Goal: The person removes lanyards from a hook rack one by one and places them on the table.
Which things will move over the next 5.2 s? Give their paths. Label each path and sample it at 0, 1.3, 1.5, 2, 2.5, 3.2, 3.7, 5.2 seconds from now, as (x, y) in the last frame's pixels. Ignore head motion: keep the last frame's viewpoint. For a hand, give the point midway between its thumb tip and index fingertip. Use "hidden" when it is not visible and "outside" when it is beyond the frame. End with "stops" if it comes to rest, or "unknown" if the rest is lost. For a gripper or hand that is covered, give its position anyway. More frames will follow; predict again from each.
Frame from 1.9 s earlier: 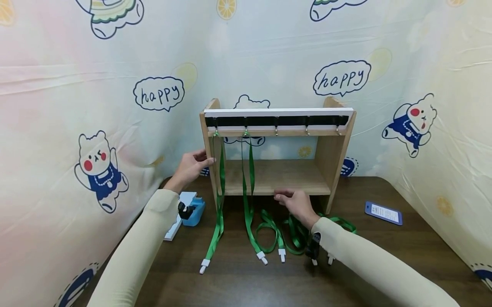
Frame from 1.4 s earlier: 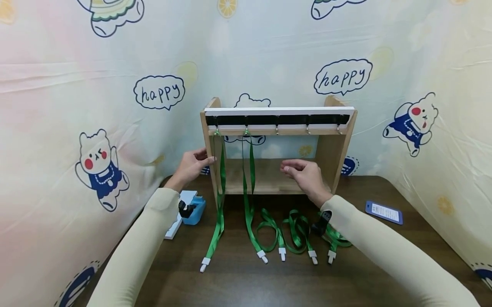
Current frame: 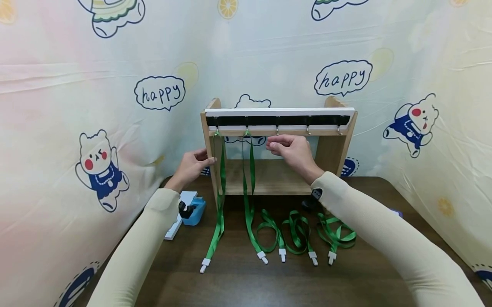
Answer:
green lanyard with white clip: (249, 203) (249, 200) (248, 200) (245, 200) (245, 201) (244, 208) (244, 214) (244, 232)
right hand: (262, 142) (237, 141) (233, 143) (228, 141) (228, 141) (223, 158) (223, 168) (222, 211)

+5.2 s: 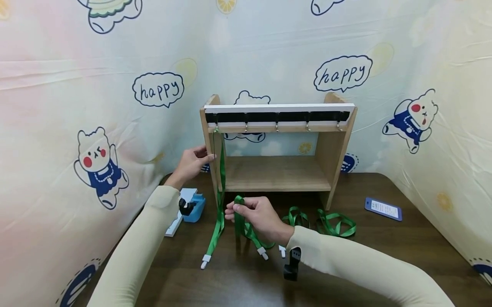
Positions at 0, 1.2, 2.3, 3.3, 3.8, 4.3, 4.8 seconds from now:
right hand: (222, 208) (231, 208) (234, 205) (235, 197) (244, 179) (250, 160) (254, 145)

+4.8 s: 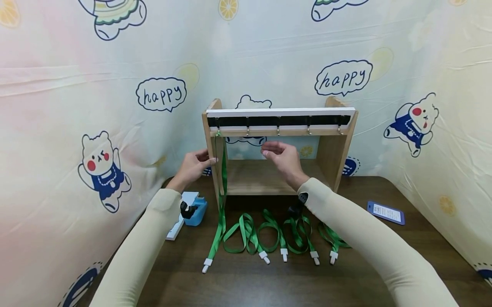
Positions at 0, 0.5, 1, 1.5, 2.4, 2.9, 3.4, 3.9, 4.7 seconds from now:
green lanyard with white clip: (222, 204) (222, 204) (222, 204) (222, 204) (217, 202) (216, 199) (217, 189) (212, 196) (206, 213)
right hand: (255, 148) (247, 144) (236, 142) (217, 145) (199, 144) (200, 138) (198, 131) (191, 142) (189, 175)

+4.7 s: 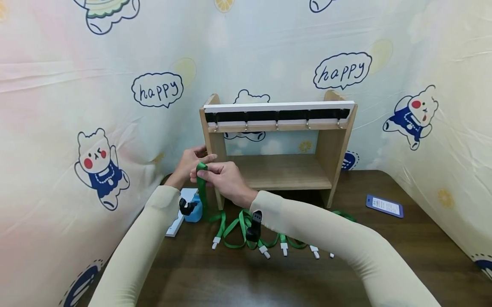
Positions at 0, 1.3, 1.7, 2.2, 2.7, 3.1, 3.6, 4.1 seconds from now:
green lanyard with white clip: (205, 210) (218, 224) (218, 226) (217, 228) stops
right hand: (187, 172) (205, 196) (206, 199) (207, 201) (209, 202) (208, 204) (211, 197) (228, 189)

